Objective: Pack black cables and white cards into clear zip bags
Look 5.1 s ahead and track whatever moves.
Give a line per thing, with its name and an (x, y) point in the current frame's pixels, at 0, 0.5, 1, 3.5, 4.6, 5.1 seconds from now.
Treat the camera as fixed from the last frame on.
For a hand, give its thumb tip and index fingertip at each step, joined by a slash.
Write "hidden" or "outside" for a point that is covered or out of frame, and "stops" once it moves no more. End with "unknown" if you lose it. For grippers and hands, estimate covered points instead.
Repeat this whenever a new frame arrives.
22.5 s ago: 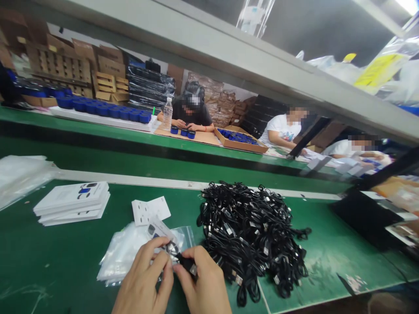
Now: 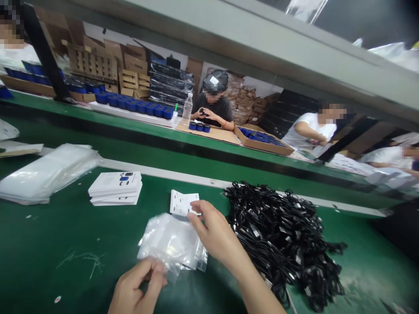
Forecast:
clear zip bag: (165, 253) hidden hidden (182, 248) (179, 247) (195, 277)
white printed card: (183, 204) (177, 202) (190, 201) hidden (173, 237) hidden
coiled black cable: hidden hidden hidden (266, 222) (191, 262) (189, 277)
right hand: (191, 218)/(190, 210) (164, 201)/(179, 193) (189, 194)/(192, 202) (263, 220)/(261, 216) (201, 279)/(194, 266) (197, 271)/(202, 275)

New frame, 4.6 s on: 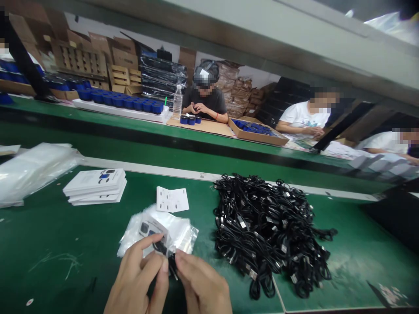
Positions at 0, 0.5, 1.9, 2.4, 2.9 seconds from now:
clear zip bag: (157, 242) (173, 271) (176, 273) (175, 280) (174, 288)
coiled black cable: (168, 256) (166, 271) (175, 284) (174, 292) (172, 300)
left hand: (161, 263)/(163, 270) (170, 279)/(175, 285) unknown
right hand: (179, 273)/(169, 261) (176, 265)/(181, 268) (186, 257)/(176, 267) unknown

